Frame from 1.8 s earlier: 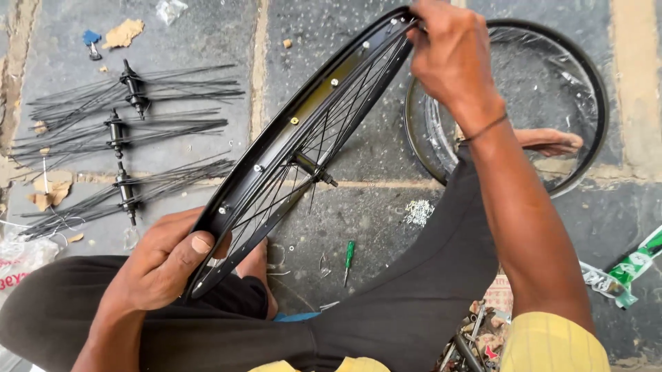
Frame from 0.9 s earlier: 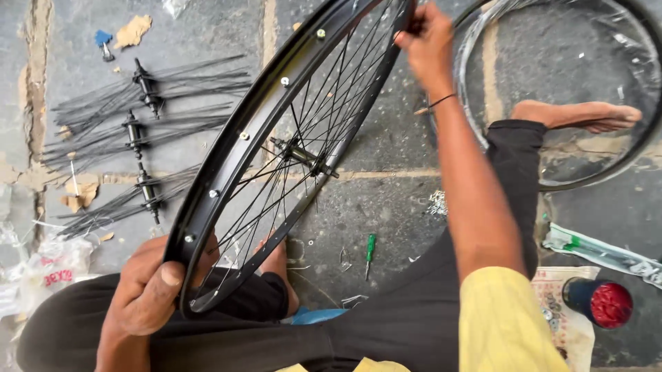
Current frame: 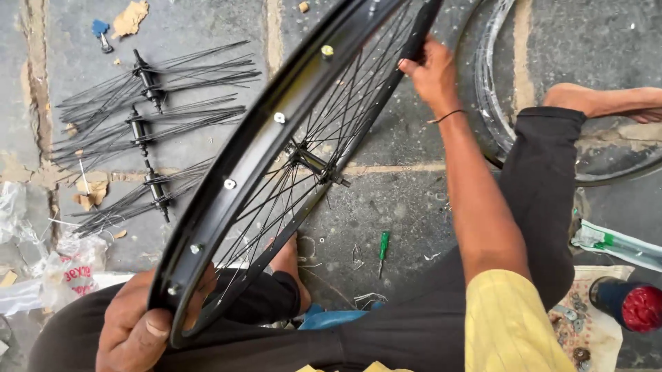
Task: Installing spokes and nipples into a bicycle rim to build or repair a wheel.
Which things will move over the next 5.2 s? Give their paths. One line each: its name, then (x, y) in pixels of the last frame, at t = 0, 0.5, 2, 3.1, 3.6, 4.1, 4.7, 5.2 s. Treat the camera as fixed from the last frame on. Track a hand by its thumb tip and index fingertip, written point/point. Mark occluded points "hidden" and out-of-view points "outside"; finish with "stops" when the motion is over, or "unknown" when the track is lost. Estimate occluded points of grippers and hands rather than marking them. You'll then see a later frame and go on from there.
black spoked bicycle wheel: (310, 160) (311, 159) (255, 256) (265, 257) (284, 216) (258, 277) (237, 269) (240, 268)
left hand: (153, 319)/(191, 316) (149, 334)/(195, 311) (163, 348)/(193, 275) (217, 293)/(230, 256) (293, 279)/(260, 233) (282, 266)/(281, 263) (283, 313)/(235, 270) (316, 325)/(261, 289)
right hand: (401, 61)/(406, 42) (382, 91)/(385, 81) (280, 237)/(270, 240) (295, 229)/(296, 233) (328, 191)/(331, 187) (437, 181)/(442, 177) (438, 182)/(446, 182) (340, 302)/(342, 294)

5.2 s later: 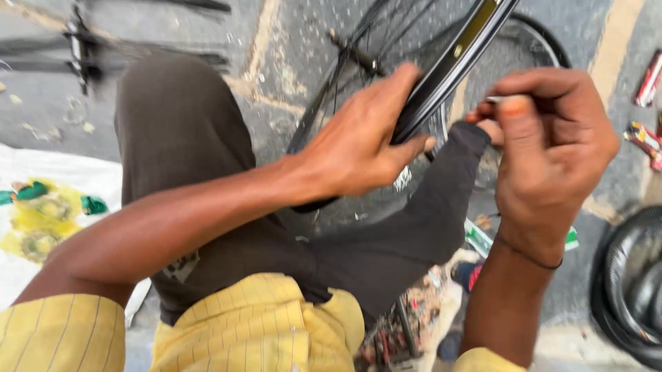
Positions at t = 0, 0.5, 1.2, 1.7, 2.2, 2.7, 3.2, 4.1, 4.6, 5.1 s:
black spoked bicycle wheel: (388, 72) (361, 60) (367, 53) (390, 49) (397, 51) (392, 52) (375, 101) (379, 94) (404, 118) (425, 114)
small silver spoke nipple: (494, 99) (403, 102) hidden hidden hidden hidden hidden hidden hidden hidden
left hand: (428, 143)/(412, 91) (415, 143)/(405, 84) (400, 75)/(403, 26) (384, 67)/(392, 19) (385, 71)/(396, 19) (387, 72)/(396, 21) (391, 102)/(391, 77) (398, 72)/(403, 51) (399, 141)/(393, 109) (405, 164)/(392, 122)
right hand: (504, 97)/(508, 91) (416, 102)/(447, 45) (390, 95)/(394, 43) (385, 76)/(373, 48) (383, 81)/(374, 57) (383, 76)/(367, 62) (383, 99)/(372, 95) (411, 91)/(410, 80) (353, 127)/(348, 126) (342, 91)/(347, 91)

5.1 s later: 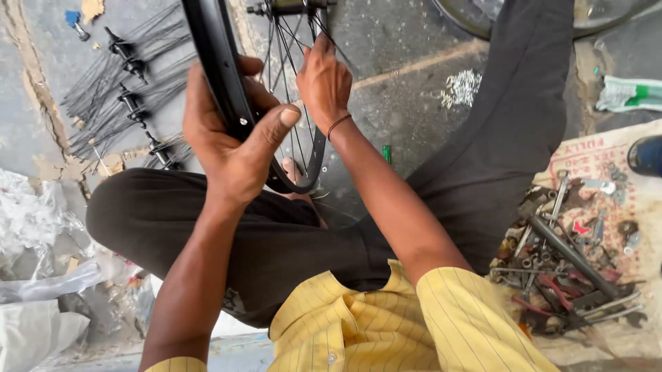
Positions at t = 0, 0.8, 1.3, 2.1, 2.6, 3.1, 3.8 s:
black spoked bicycle wheel: (274, 41) (261, 48) (232, 46) (199, 67) (187, 65) (209, 38) (247, 21)
left hand: (295, 109)/(252, 79) (264, 101)/(207, 77) (258, 122)/(220, 104) (283, 137)/(230, 111) (255, 139)/(221, 107) (183, 114)/(176, 67) (167, 130)/(160, 100)
right hand: (308, 48)/(316, 41) (378, 63)/(384, 50) (440, 92)/(443, 89) (244, 110)/(245, 94) (225, 115)/(226, 108) (245, 115)/(215, 73) (338, 39)/(335, 21)

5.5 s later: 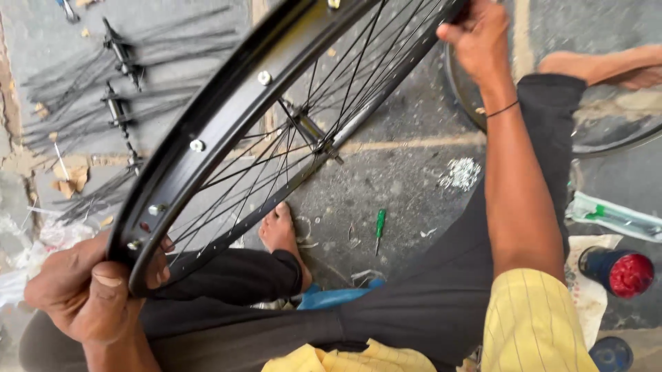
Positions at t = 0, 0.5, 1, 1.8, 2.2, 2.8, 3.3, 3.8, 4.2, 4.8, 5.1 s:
black spoked bicycle wheel: (302, 126) (294, 112) (275, 113) (246, 78) (240, 87) (276, 121) (257, 185) (275, 183) (276, 191) (282, 164) (311, 162)
left hand: (106, 266)/(136, 224) (96, 242)/(128, 214) (71, 238)/(100, 192) (169, 55)/(193, 93) (178, 62)/(200, 88) (163, 103)/(202, 105) (169, 167)/(228, 147) (219, 252)/(241, 185) (213, 260)/(235, 212) (277, 220)/(257, 143) (298, 250)/(225, 199)
right hand: (444, 30)/(450, 18) (436, 22)/(434, 25) (351, 116)/(351, 113) (329, 137)/(325, 134) (326, 138)/(323, 139) (343, 134)/(339, 113) (273, 171)/(253, 185) (293, 173)/(280, 176) (298, 171)/(282, 159) (316, 113)/(310, 118) (426, 118)/(439, 106)

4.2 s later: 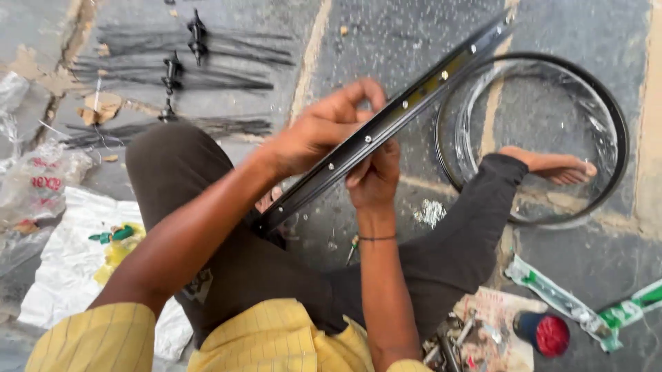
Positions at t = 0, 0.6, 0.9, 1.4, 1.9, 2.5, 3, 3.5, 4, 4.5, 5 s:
black spoked bicycle wheel: (383, 124) (395, 108) (419, 104) (404, 97) (395, 95) (335, 105) (350, 104) (333, 105) (368, 102) (353, 140) (363, 146)
left hand: (369, 124)/(377, 112) (382, 137)/(381, 95) (391, 156)/(372, 105) (378, 141)/(363, 117) (387, 171)/(382, 125) (371, 168)/(353, 132) (380, 174)/(367, 131) (325, 117)/(323, 92) (339, 119)/(339, 92) (321, 103)/(354, 105) (363, 150)/(371, 129)
right hand: (381, 132)/(369, 124) (383, 117)/(380, 117) (422, 175)/(432, 170) (420, 207)/(425, 206) (446, 177)/(442, 179) (367, 131)/(368, 95) (372, 136)/(381, 99) (342, 140)/(331, 133) (338, 144)/(335, 110) (355, 145)/(344, 137) (360, 150)/(342, 142)

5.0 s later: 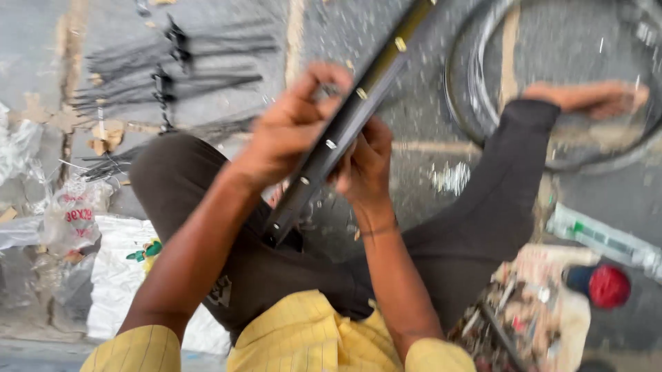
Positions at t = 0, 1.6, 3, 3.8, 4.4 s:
black spoked bicycle wheel: (346, 119) (339, 88) (345, 98) (330, 84) (344, 95)
left hand: (338, 125)/(348, 98) (259, 87)/(267, 122) (265, 106)/(276, 141) (290, 75)/(294, 43) (301, 111)/(323, 90)
right hand: (347, 124)/(329, 119) (431, 43)/(431, 42) (401, 85)/(402, 76) (341, 96)/(328, 96) (347, 115)/(341, 120)

